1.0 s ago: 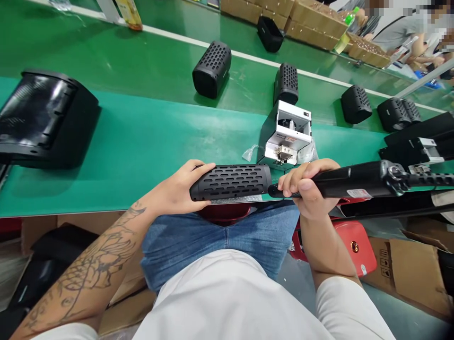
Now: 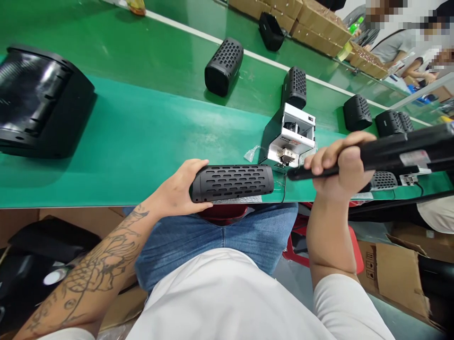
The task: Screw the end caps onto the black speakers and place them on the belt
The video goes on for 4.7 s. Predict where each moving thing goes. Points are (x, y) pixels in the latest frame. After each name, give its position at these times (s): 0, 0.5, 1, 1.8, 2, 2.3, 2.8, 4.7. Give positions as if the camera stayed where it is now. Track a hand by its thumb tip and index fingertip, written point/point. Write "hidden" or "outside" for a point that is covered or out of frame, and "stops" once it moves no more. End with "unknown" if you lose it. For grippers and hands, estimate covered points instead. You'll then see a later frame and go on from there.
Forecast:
black electric screwdriver: (376, 156) (350, 147) (311, 190) (291, 184) (322, 170) (336, 132) (350, 185) (309, 184)
left hand: (209, 202)/(209, 162) (213, 202)/(199, 159) (215, 202)/(201, 159) stops
right hand: (339, 147)/(336, 149) (327, 136)/(330, 142) (266, 193)/(273, 187) (232, 208)/(250, 198) (277, 172)/(285, 168) (321, 117)/(322, 130) (321, 189)/(308, 172) (224, 240)/(238, 194)

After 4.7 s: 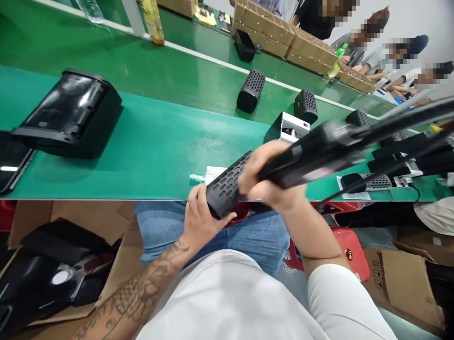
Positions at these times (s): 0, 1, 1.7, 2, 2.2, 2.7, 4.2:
black electric screwdriver: (302, 159) (360, 169) (352, 200) (350, 208) (347, 201) (331, 161) (317, 149)
right hand: (241, 198)/(248, 175) (357, 167)/(347, 167) (377, 230)/(369, 201) (365, 238)/(367, 210) (342, 221)/(347, 197) (302, 159)/(306, 161) (280, 165)/(283, 155)

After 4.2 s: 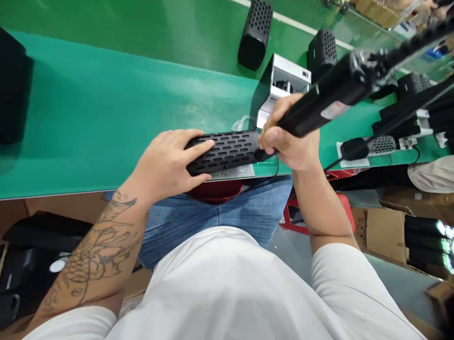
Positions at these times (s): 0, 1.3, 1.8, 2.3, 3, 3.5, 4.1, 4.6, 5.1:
black electric screwdriver: (319, 104) (354, 82) (306, 126) (276, 116) (241, 136) (355, 65) (342, 95) (287, 107) hidden
black perforated speaker: (223, 153) (214, 155) (218, 153) (219, 153) (220, 152) (212, 153) (213, 158) (222, 157) (213, 158)
left hand: (205, 171)/(212, 146) (199, 175)/(188, 134) (205, 177)/(184, 135) (208, 179)/(190, 137) (211, 179)/(197, 137) (193, 160)/(180, 132) (194, 156)/(181, 137) (202, 180)/(190, 144) (207, 183)/(196, 145)
right hand: (262, 135)/(270, 120) (337, 70)/(322, 84) (241, 147)/(260, 134) (206, 154)/(237, 143) (196, 168)/(228, 147) (351, 24)/(340, 55) (372, 53)/(353, 70) unknown

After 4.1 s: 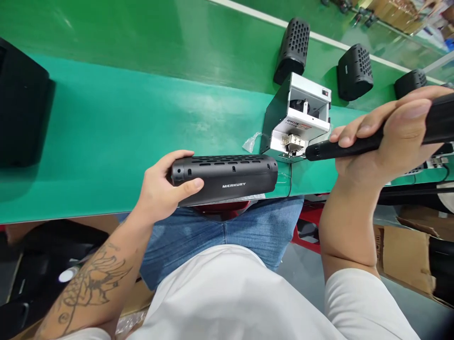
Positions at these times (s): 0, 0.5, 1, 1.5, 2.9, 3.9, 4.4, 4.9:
black electric screwdriver: (383, 132) (329, 168) hidden (162, 258) hidden hidden (412, 127) (367, 125)
black perforated speaker: (224, 178) (231, 179) (221, 180) (219, 182) (169, 87) (198, 28) stops
black perforated speaker: hidden hidden hidden hidden outside outside (56, 58) (226, 183)
left hand: (205, 180)/(192, 158) (211, 201)/(201, 166) (216, 205)/(208, 168) (216, 209)/(211, 173) (168, 120)/(123, 89) outside unknown

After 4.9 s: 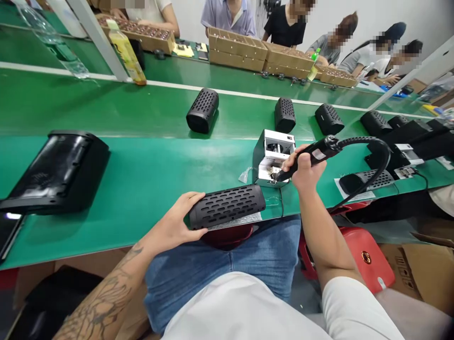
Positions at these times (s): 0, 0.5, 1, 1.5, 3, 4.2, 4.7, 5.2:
black electric screwdriver: (309, 159) (331, 207) (309, 199) (299, 203) (274, 214) (316, 160) (315, 163) (227, 239)
black perforated speaker: (226, 207) (225, 208) (225, 207) (224, 207) (220, 212) (224, 210) (225, 212) (210, 221)
left hand: (204, 226)/(206, 194) (213, 228)/(197, 191) (213, 228)/(197, 191) (213, 229)/(197, 191) (216, 230)/(200, 193) (216, 232)/(201, 196) (215, 232)/(200, 196) (218, 232)/(204, 195)
right hand: (301, 151)/(296, 153) (348, 227)/(309, 196) (310, 214)/(289, 200) (282, 218)/(281, 208) (271, 232)/(250, 211) (301, 148)/(296, 155) (299, 151)/(303, 156) (194, 265)/(197, 231)

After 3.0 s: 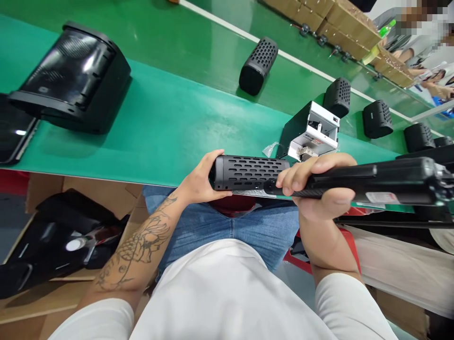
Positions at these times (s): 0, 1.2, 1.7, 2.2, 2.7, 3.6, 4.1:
black electric screwdriver: (355, 182) (397, 141) (379, 148) (321, 188) (286, 160) (257, 195) (375, 134)
black perforated speaker: (250, 174) (249, 176) (251, 176) (245, 177) (241, 177) (236, 178) (257, 193)
left hand: (229, 193)/(223, 151) (228, 195)/(223, 156) (227, 195)/(223, 155) (231, 195)/(227, 155) (233, 196)/(230, 156) (233, 190)/(226, 160) (240, 229)/(260, 227)
right hand: (341, 201)/(314, 174) (389, 121)/(366, 132) (366, 129)/(362, 139) (262, 208)/(256, 177) (226, 194)/(236, 170) (196, 256)/(222, 214) (369, 111)/(356, 127)

